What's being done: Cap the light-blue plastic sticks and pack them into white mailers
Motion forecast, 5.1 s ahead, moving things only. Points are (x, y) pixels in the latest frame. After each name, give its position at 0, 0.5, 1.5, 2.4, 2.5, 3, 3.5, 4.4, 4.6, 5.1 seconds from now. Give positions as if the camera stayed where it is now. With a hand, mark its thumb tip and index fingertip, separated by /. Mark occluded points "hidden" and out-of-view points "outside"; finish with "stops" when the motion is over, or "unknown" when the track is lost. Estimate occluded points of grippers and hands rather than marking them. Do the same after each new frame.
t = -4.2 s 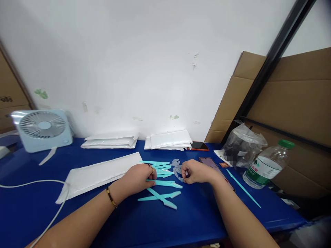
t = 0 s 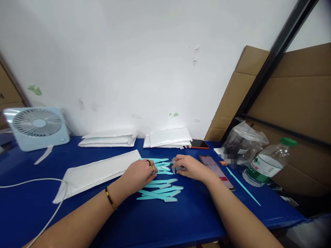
light-blue plastic stick: hidden hidden hidden (158, 170) (158, 170) (160, 164) (163, 162) (160, 177) (160, 177) hidden
small translucent cap: hidden hidden hidden hidden (186, 176) (178, 154) (173, 159) hidden hidden hidden
small translucent cap: hidden hidden hidden hidden hidden hidden hidden (182, 166) (182, 154) (176, 155)
left hand: (156, 175)/(156, 176) (151, 174)/(150, 177) (151, 175)/(150, 178) (155, 173)/(155, 170) (153, 172)/(153, 170) (153, 166)/(152, 169) (158, 167)/(156, 169) (154, 169)/(152, 170) (156, 168)/(153, 169) (156, 165)/(154, 168)
right hand: (179, 171)/(174, 171) (181, 170)/(174, 172) (173, 175)/(173, 176) (191, 182)/(185, 178) (191, 185)/(185, 181) (181, 155)/(182, 153) (176, 157)/(177, 157) (185, 168)/(181, 167) (184, 157)/(182, 155) (185, 158)/(181, 160)

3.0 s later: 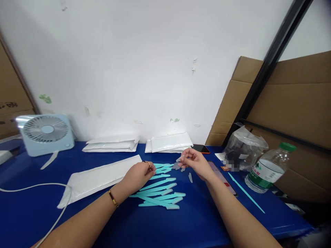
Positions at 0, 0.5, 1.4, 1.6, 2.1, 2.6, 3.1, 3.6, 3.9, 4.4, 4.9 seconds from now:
light-blue plastic stick: (161, 169) (164, 167) (161, 183) (161, 183) hidden hidden hidden hidden hidden hidden hidden
light-blue plastic stick: hidden hidden (162, 170) (163, 169) (163, 166) (164, 169) (163, 182) hidden hidden hidden hidden
small translucent cap: (179, 159) (174, 164) hidden hidden hidden hidden hidden hidden hidden hidden hidden
small translucent cap: hidden hidden (183, 171) (183, 159) (177, 160) (175, 166) hidden hidden hidden hidden hidden
left hand: (155, 171)/(154, 174) (160, 172)/(157, 174) (156, 174)/(154, 175) (157, 173)/(155, 174) (158, 170)/(155, 173) (158, 172)/(155, 175) (155, 178)/(156, 176) (153, 172)/(151, 178) (155, 174)/(153, 180) (157, 176)/(158, 174) (160, 180)/(160, 175)
right hand: (182, 160)/(182, 158) (177, 162)/(178, 162) (186, 173)/(182, 172) (184, 162)/(183, 160) (186, 163)/(182, 165) (183, 167)/(179, 171) (187, 168)/(183, 168) (179, 171)/(178, 173) (174, 174)/(172, 176) (177, 168)/(176, 169) (173, 171)/(174, 173)

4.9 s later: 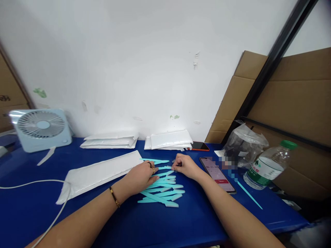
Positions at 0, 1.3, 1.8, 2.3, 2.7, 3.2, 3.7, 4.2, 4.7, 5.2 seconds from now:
bunch of light-blue plastic sticks: (162, 189) (162, 189) (162, 189) (162, 189) (162, 189) (162, 189) (162, 189) (167, 182) (171, 180) (175, 189)
small translucent cap: hidden (181, 169) (181, 166) (177, 171) (176, 167) (173, 168) hidden hidden hidden hidden
left hand: (160, 177)/(160, 172) (159, 177)/(160, 169) (160, 178)/(160, 169) (160, 179)/(160, 170) (160, 179)/(160, 170) (162, 180)/(163, 164) (165, 185)/(165, 166) (165, 193)/(165, 172) (166, 181)/(166, 180) (174, 179)/(175, 177)
right hand: (173, 168)/(173, 169) (185, 168)/(179, 167) (183, 167)/(181, 164) (182, 175)/(177, 172) (182, 168)/(181, 168) (179, 163)/(176, 161) (173, 163)/(172, 164) (175, 201)/(166, 175) (176, 181)/(173, 176) (161, 167)/(163, 172)

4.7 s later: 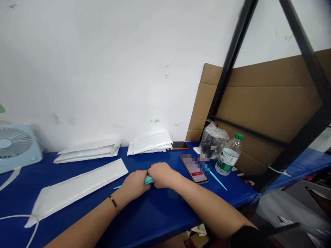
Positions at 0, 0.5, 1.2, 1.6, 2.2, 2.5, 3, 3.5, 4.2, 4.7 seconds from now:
white padded mailer: (79, 187) (79, 187) (79, 187) (79, 187) (105, 211) (101, 212) (106, 196) (117, 223) (122, 217) (129, 191)
bunch of light-blue plastic sticks: (148, 180) (146, 181) (156, 193) (159, 217) (169, 182) (166, 183) (170, 181) (175, 179) (168, 196) (143, 172)
left hand: (147, 183)/(148, 181) (153, 179)/(154, 177) (149, 192)/(148, 191) (150, 189)/(154, 188) (106, 220)/(110, 214) (116, 215)/(103, 180) (101, 199)/(104, 189) outside/(124, 215) (131, 232)/(137, 204) (142, 193)/(139, 168)
right hand: (157, 181)/(154, 177) (137, 170)/(140, 174) (160, 203)/(158, 198) (151, 228)/(155, 224) (162, 198)/(171, 194) (160, 199)/(170, 197) (166, 197)/(173, 193) (171, 194)/(177, 190) (185, 190)/(178, 188) (140, 176)/(142, 174)

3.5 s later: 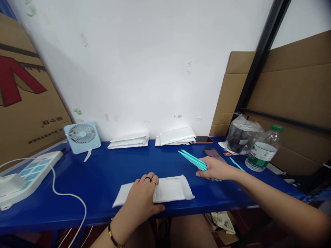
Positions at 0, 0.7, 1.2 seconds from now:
white padded mailer: (154, 191) (158, 187) (162, 169)
bunch of light-blue plastic sticks: (200, 164) (194, 178) (174, 152)
left hand: (161, 207)/(160, 185) (166, 197)/(168, 180) (173, 171)/(169, 152)
right hand: (197, 175)/(202, 173) (209, 175)/(203, 173) (172, 156)/(174, 153)

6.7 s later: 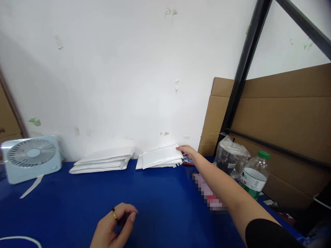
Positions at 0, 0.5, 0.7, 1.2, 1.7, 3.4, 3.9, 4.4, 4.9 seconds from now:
white padded mailer: (162, 155) (143, 191) (143, 213) (136, 220) (134, 215) (99, 170) (71, 161) (85, 223) (83, 218)
bunch of light-blue plastic sticks: hidden hidden hidden hidden hidden (160, 191) (158, 195) (159, 193) (163, 203)
right hand: (176, 147)/(178, 149) (154, 190)/(148, 194) outside outside outside (170, 171)/(171, 181) (165, 176)/(168, 182) (171, 174)/(169, 173) (167, 186)/(167, 183)

